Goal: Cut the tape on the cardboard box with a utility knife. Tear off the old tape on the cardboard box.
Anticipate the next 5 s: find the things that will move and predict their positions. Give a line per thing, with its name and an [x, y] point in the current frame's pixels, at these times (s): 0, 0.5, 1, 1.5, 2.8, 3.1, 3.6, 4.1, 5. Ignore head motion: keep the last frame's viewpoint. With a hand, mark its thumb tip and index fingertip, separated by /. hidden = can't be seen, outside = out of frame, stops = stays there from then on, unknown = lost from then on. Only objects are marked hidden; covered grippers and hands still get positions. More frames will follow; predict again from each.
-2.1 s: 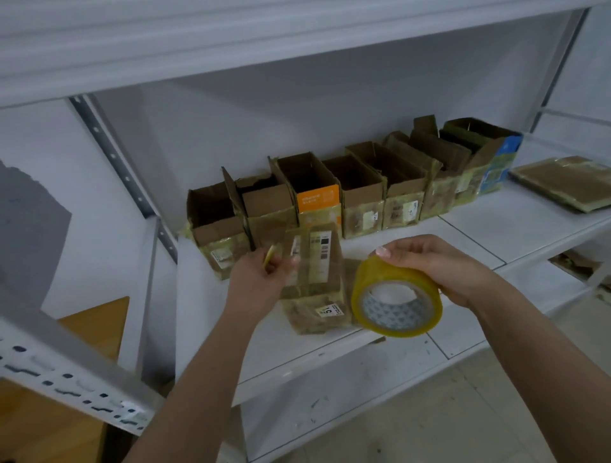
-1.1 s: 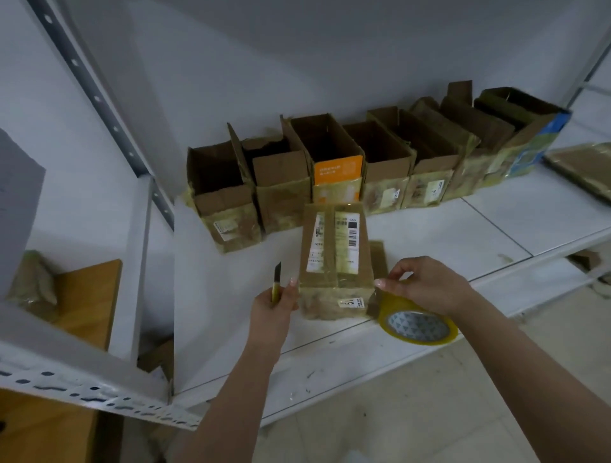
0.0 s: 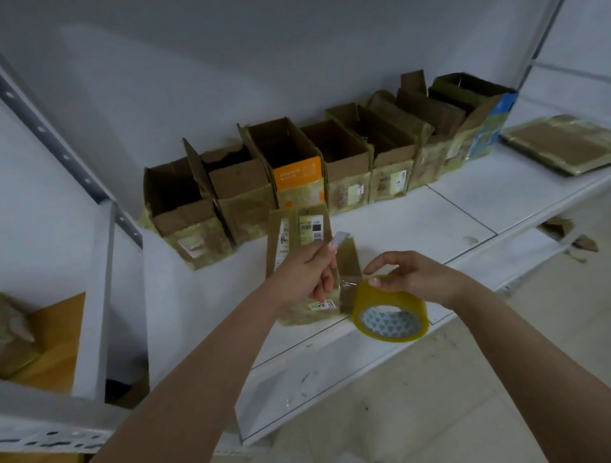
yellow tape roll: [390, 312] [442, 315] [450, 331] [466, 323] [423, 227] [403, 243] stops
yellow utility knife: [333, 245] [367, 281] [348, 241] [360, 252] [230, 244] [222, 292] [170, 323] stops
small cardboard box with white barcode labels: [302, 264] [302, 264] [302, 264] [302, 264] [302, 264] [302, 264] [296, 265] [294, 241] [275, 223]
left hand: [333, 240]/[333, 267] [358, 274]/[341, 303] [337, 243]/[333, 268] [352, 283]/[335, 261] [241, 243]/[244, 250] [228, 293]/[228, 297] [291, 298]/[281, 270] [288, 257]/[279, 233] [258, 237]/[243, 204]
right hand: [366, 283]/[366, 276] [380, 271]/[377, 284] [387, 280]/[383, 294] [400, 268]/[394, 281] [404, 247]/[397, 232] [371, 238]/[374, 220] [313, 301]/[309, 273] [311, 256]/[314, 233] [310, 212]/[319, 190]

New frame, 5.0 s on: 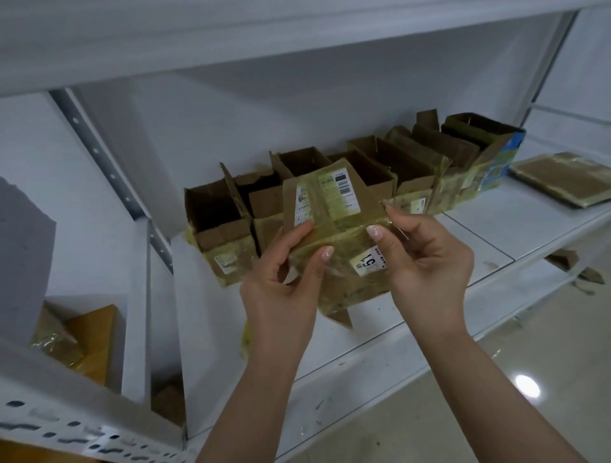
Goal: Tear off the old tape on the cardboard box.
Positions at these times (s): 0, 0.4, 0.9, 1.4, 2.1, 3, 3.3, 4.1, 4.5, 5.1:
small cardboard box with white barcode labels: [339, 239] [348, 255] [366, 258] [368, 268] [374, 279] [373, 282] [374, 275] [367, 307] [359, 247] [361, 252]
left hand: [326, 250]/[311, 221] [319, 244]/[313, 221] [342, 245]/[336, 214] [308, 210]/[326, 193] [337, 226]/[353, 221] [360, 238]/[359, 232] [322, 223]/[353, 225] [304, 210]/[318, 208] [338, 253]/[350, 228] [355, 242]/[325, 195]
right hand: [369, 230]/[380, 211] [388, 215]/[374, 190] [366, 242]/[367, 205] [394, 225]/[385, 221] [389, 233]/[384, 229] [405, 233]/[387, 229] [405, 237]/[391, 229] [389, 323]/[389, 233] [386, 227]/[394, 226] [381, 242]/[382, 216]

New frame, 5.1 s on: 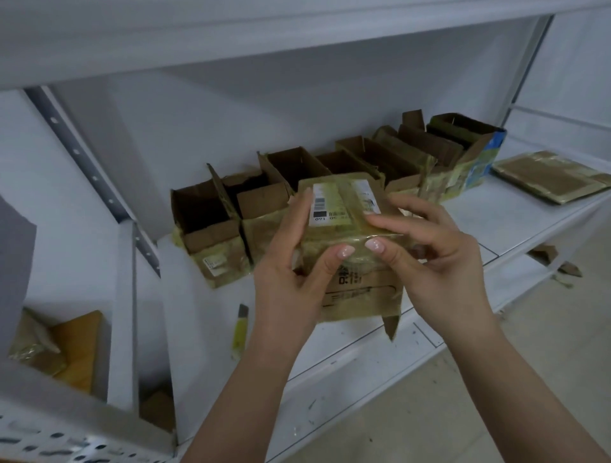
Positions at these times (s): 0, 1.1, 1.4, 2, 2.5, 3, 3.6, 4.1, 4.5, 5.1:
small cardboard box with white barcode labels: [350, 250] [345, 260] [361, 279] [362, 269] [368, 277] [373, 292] [371, 292] [362, 293] [322, 242] [349, 305]
left hand: [344, 241]/[314, 195] [322, 242]/[319, 225] [322, 244]/[322, 230] [347, 246]/[348, 235] [332, 234]/[336, 207] [324, 231]/[346, 219] [346, 242]/[351, 242] [350, 241]/[346, 237] [279, 162]/[283, 174] [309, 271]/[289, 241]
right hand: [370, 240]/[370, 214] [386, 230]/[379, 212] [396, 228]/[375, 209] [390, 245]/[381, 234] [404, 232]/[392, 226] [407, 224]/[390, 225] [384, 240]/[381, 236] [381, 256]/[385, 221] [365, 292]/[377, 245] [385, 257]/[389, 255]

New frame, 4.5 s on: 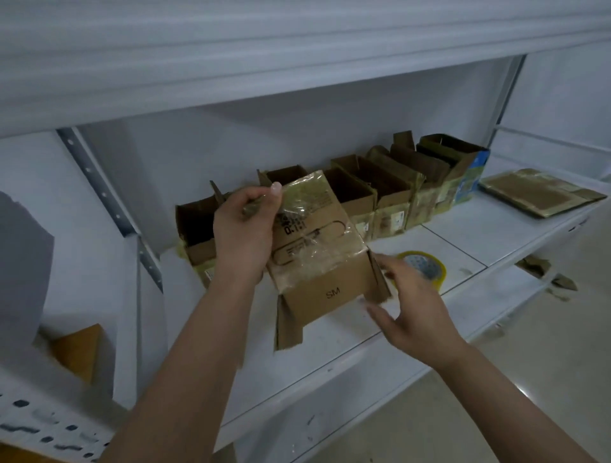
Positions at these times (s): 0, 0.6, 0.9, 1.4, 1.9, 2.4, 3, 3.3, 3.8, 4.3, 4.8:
small cardboard box with white barcode labels: [317, 250] [344, 310] [330, 313] [336, 302] [473, 249] [576, 230] [574, 177] [534, 151] [475, 136] [457, 165] [477, 144]
left hand: [278, 179]/[281, 189] [306, 277]/[287, 250] [302, 280]/[286, 264] [294, 288]/[289, 272] [457, 226]/[456, 207] [571, 203]/[576, 187] [572, 156]/[566, 143] [542, 128]/[531, 119] [493, 126]/[479, 121] [473, 151]/[464, 144] [519, 147]/[511, 140]
right hand: [357, 297]/[368, 253] [376, 265]/[379, 263] [351, 280]/[366, 264] [372, 300]/[374, 290] [531, 254]/[521, 236] outside outside [579, 139]/[581, 139] [516, 125]/[504, 118] [486, 154]/[477, 144] [520, 157]/[515, 146]

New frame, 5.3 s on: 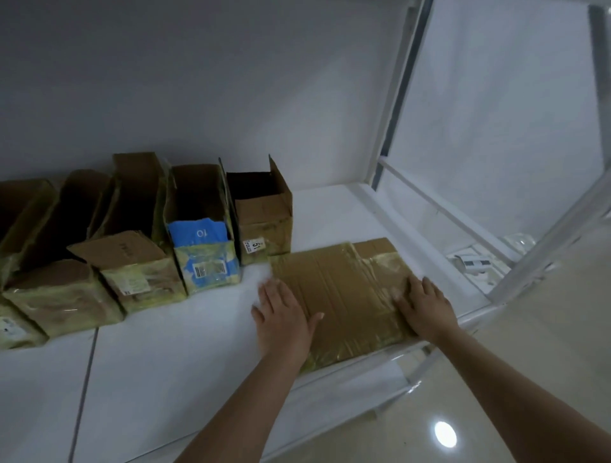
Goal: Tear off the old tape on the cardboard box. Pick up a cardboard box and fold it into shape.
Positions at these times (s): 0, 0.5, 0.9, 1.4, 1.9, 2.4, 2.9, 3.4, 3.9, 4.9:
larger plain brown cardboard box: [346, 301] [359, 309] [325, 333] [143, 448] hidden hidden outside outside outside hidden
left hand: [319, 306]/[274, 279] [322, 314]/[278, 289] [264, 309]/[250, 281] [73, 390]/[87, 320] outside unknown
right hand: [397, 293]/[412, 276] [415, 292]/[435, 291] [405, 329]/[428, 333] outside/[338, 448] outside unknown

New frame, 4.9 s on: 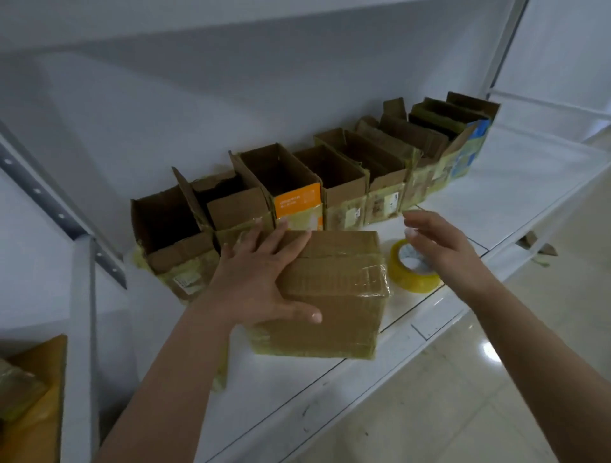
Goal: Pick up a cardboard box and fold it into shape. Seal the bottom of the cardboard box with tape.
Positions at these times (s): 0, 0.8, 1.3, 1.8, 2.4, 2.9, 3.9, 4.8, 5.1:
yellow tape roll: [415, 267] [460, 209] [376, 216] [349, 210] [378, 212] [374, 214] [353, 221] [354, 224] [357, 214]
larger plain brown cardboard box: [315, 294] [350, 279] [350, 286] stops
left hand: [322, 318]/[308, 225] [357, 295]/[332, 218] [329, 205]/[341, 186] [282, 202]/[302, 235] [225, 229]/[238, 208] [274, 228]/[264, 261] [216, 262]/[209, 290] [246, 268]/[238, 266] [369, 255]/[323, 187]
right hand: [402, 231]/[399, 216] [451, 193]/[448, 199] [355, 186]/[340, 211] [365, 197]/[345, 208] [365, 182]/[351, 199] [346, 189]/[331, 199] [303, 205]/[311, 219] [310, 203]/[298, 201] [368, 181]/[333, 201]

